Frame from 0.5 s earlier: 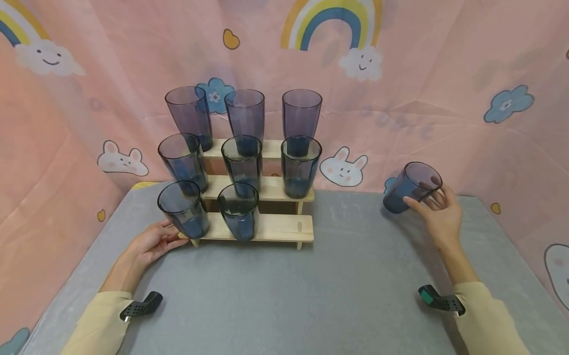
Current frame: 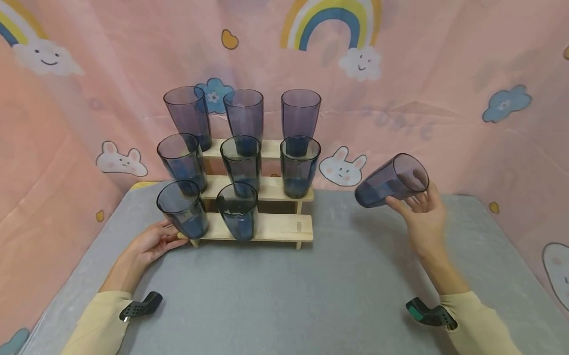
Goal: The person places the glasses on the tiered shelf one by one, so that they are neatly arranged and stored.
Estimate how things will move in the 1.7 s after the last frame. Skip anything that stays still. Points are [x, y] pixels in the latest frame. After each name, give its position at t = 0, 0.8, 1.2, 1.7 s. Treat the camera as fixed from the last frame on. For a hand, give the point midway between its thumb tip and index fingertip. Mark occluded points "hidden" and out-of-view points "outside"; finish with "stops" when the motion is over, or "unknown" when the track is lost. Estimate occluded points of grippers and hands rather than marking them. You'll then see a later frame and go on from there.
translucent dark purple glass: [392, 181] [337, 197] [312, 210] [303, 209]
right hand: [406, 186] [351, 199] [325, 212] [315, 210]

